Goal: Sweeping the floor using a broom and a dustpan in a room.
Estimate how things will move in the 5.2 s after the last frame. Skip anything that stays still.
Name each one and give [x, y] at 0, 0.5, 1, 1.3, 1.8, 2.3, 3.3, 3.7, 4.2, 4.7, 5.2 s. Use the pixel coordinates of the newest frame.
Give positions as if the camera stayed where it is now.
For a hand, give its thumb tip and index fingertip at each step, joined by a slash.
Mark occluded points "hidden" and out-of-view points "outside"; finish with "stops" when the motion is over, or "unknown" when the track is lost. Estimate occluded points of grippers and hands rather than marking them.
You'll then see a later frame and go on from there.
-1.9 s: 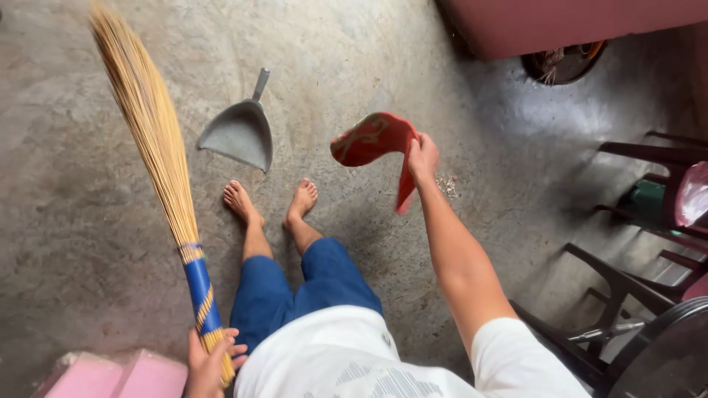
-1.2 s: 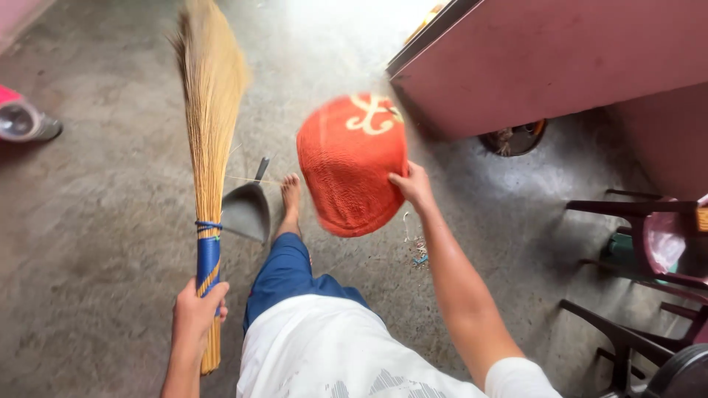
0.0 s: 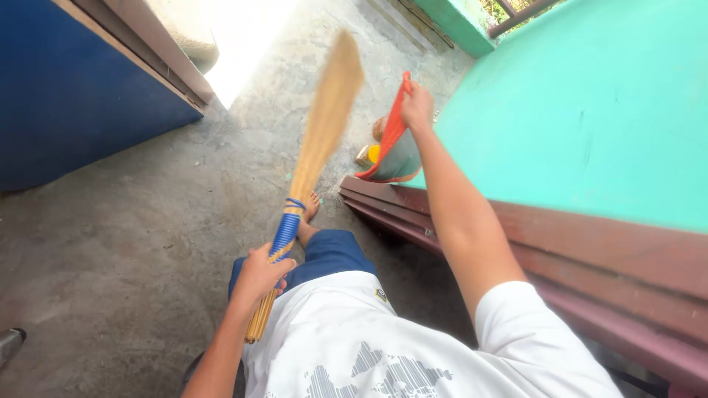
straw broom with blue handle: [302, 188] [331, 148] [317, 166] [249, 181] [202, 173] [240, 204] [375, 333] outside outside outside outside
orange patterned floor mat: [393, 133] [387, 120] [369, 96] [398, 82] [338, 147] [320, 268] outside outside outside outside outside
left hand: [294, 263]/[287, 255] [312, 215]/[306, 213] [300, 232]/[296, 229] [264, 244]/[259, 244] [194, 240]/[190, 241] [184, 227]/[173, 218] [364, 319]/[367, 306] outside/[403, 396] outside outside outside
right hand: [404, 91]/[404, 85] [409, 46]/[407, 38] [380, 21]/[378, 14] [441, 6]/outside [353, 175]/[353, 174] [326, 349]/[325, 357] outside outside outside outside outside

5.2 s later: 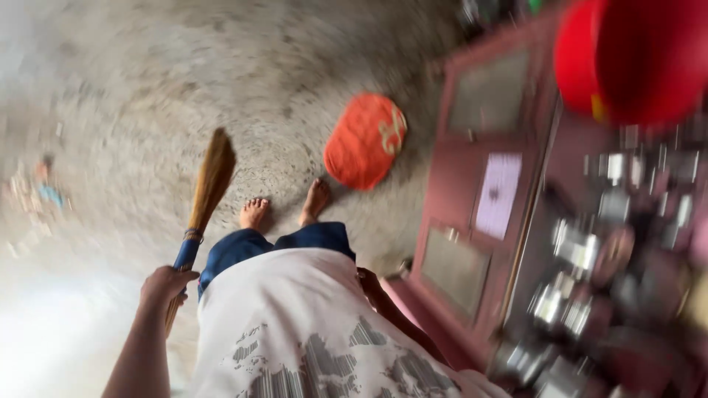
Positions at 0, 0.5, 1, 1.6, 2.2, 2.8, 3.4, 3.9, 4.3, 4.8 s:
straw broom with blue handle: [197, 224] [237, 330] [276, 378] [300, 322] [312, 356] outside outside outside outside outside
left hand: [198, 275]/[186, 284] [277, 346]/[280, 353] [300, 357]/[305, 359] [302, 297]/[310, 292] [326, 343]/[332, 336] outside outside outside outside outside
right hand: [357, 271]/[351, 268] [379, 144]/[390, 155] [243, 180]/[246, 171] [13, 281]/[15, 274] outside outside outside outside outside outside

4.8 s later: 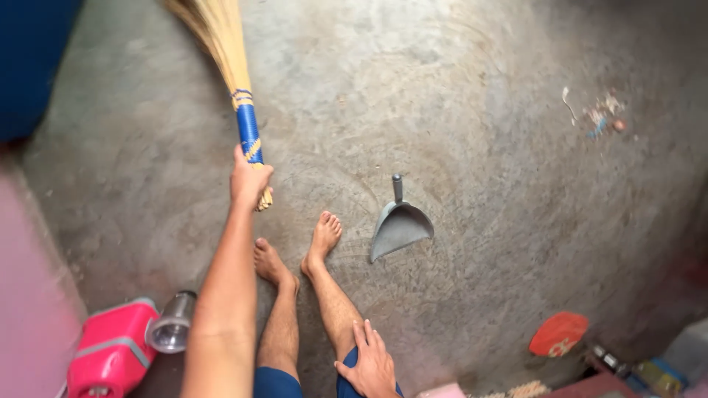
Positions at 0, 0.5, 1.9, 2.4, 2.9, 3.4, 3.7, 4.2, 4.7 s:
straw broom with blue handle: [237, 77] [312, 172] [437, 129] outside outside outside outside outside outside
left hand: [268, 168]/[243, 144] [308, 275]/[291, 252] [393, 214]/[382, 190] [271, 115]/[256, 107] [263, 2]/outside outside outside outside outside
right hand: [337, 364]/[358, 320] [339, 355]/[359, 313] [339, 348]/[356, 308] [376, 261]/[392, 235] [372, 159]/[416, 108] outside outside outside outside

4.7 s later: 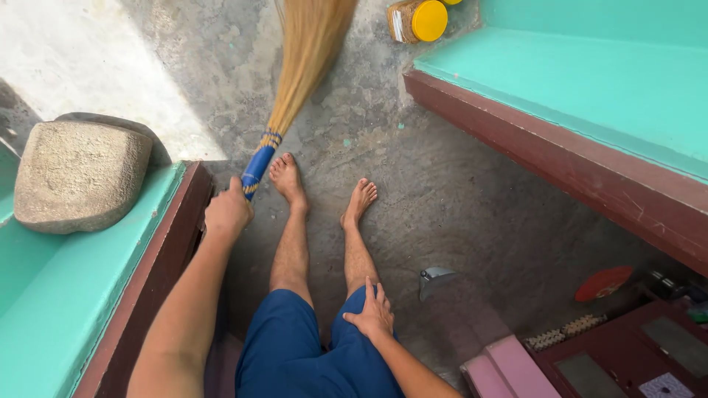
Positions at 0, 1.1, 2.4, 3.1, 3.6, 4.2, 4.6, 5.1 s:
straw broom with blue handle: [283, 111] [311, 247] [453, 258] [470, 222] [502, 200] [507, 158] [541, 169] [552, 181]
left hand: [244, 201]/[235, 189] [307, 342]/[292, 324] [431, 314]/[424, 302] [446, 286]/[438, 275] [466, 281]/[460, 265] [470, 223]/[463, 215] [500, 226]/[496, 218] [510, 221]/[504, 209]
right hand: [344, 318]/[371, 275] [368, 354]/[379, 328] [363, 381]/[373, 353] [388, 361]/[393, 338] [394, 348]/[399, 332] [420, 323]/[434, 306] [444, 315]/[453, 303] [438, 314]/[449, 303]

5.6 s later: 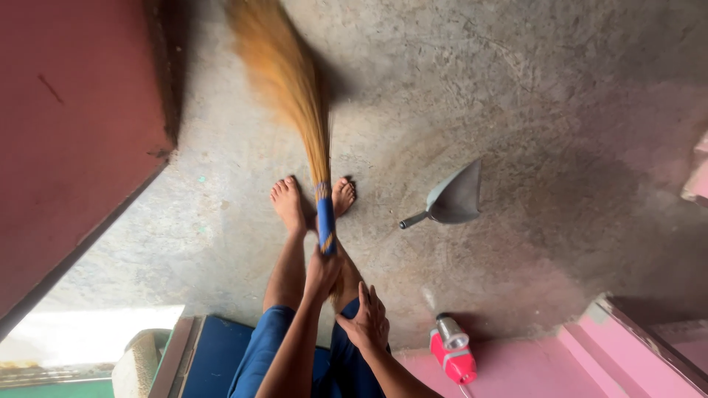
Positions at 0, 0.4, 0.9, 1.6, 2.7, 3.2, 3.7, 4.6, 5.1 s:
straw broom with blue handle: [317, 155] [309, 152] [250, 165] [336, 194] [255, 182] [376, 294] [412, 312] outside outside
gray plastic dustpan: [454, 197] [454, 197] [454, 197] [454, 197] [449, 203] [470, 310] outside outside outside
left hand: [338, 253]/[333, 248] [319, 270]/[296, 246] [183, 232]/[162, 237] [272, 238]/[251, 233] [206, 291]/[192, 271] [346, 293]/[338, 277] [369, 332]/[370, 314] outside outside
right hand: [337, 320]/[365, 284] [334, 319]/[363, 283] [339, 317]/[366, 282] [336, 317]/[363, 285] [401, 203]/[393, 207] [417, 355]/[421, 358] outside outside outside

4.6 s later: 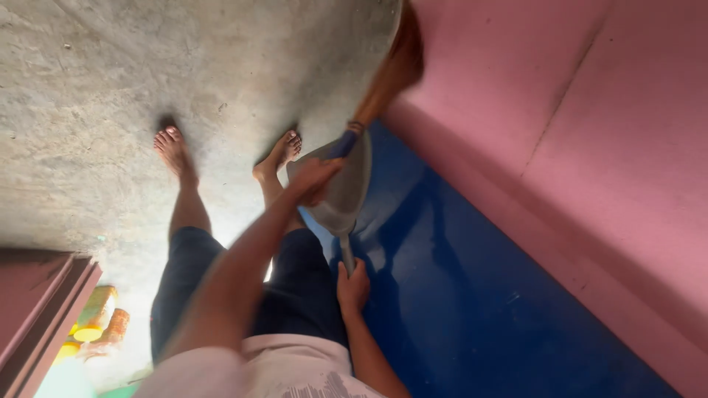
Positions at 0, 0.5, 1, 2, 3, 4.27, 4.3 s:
straw broom with blue handle: [366, 114] [366, 86] [163, 48] outside outside outside outside
gray plastic dustpan: [337, 193] [344, 193] [354, 163] outside outside hidden hidden
left hand: [341, 164]/[328, 180] [357, 139]/[354, 157] [198, 135]/[191, 157] outside outside outside outside
right hand: [342, 262]/[355, 259] [344, 250]/[353, 250] [360, 237]/[368, 239] [367, 83]/[377, 96] outside outside outside

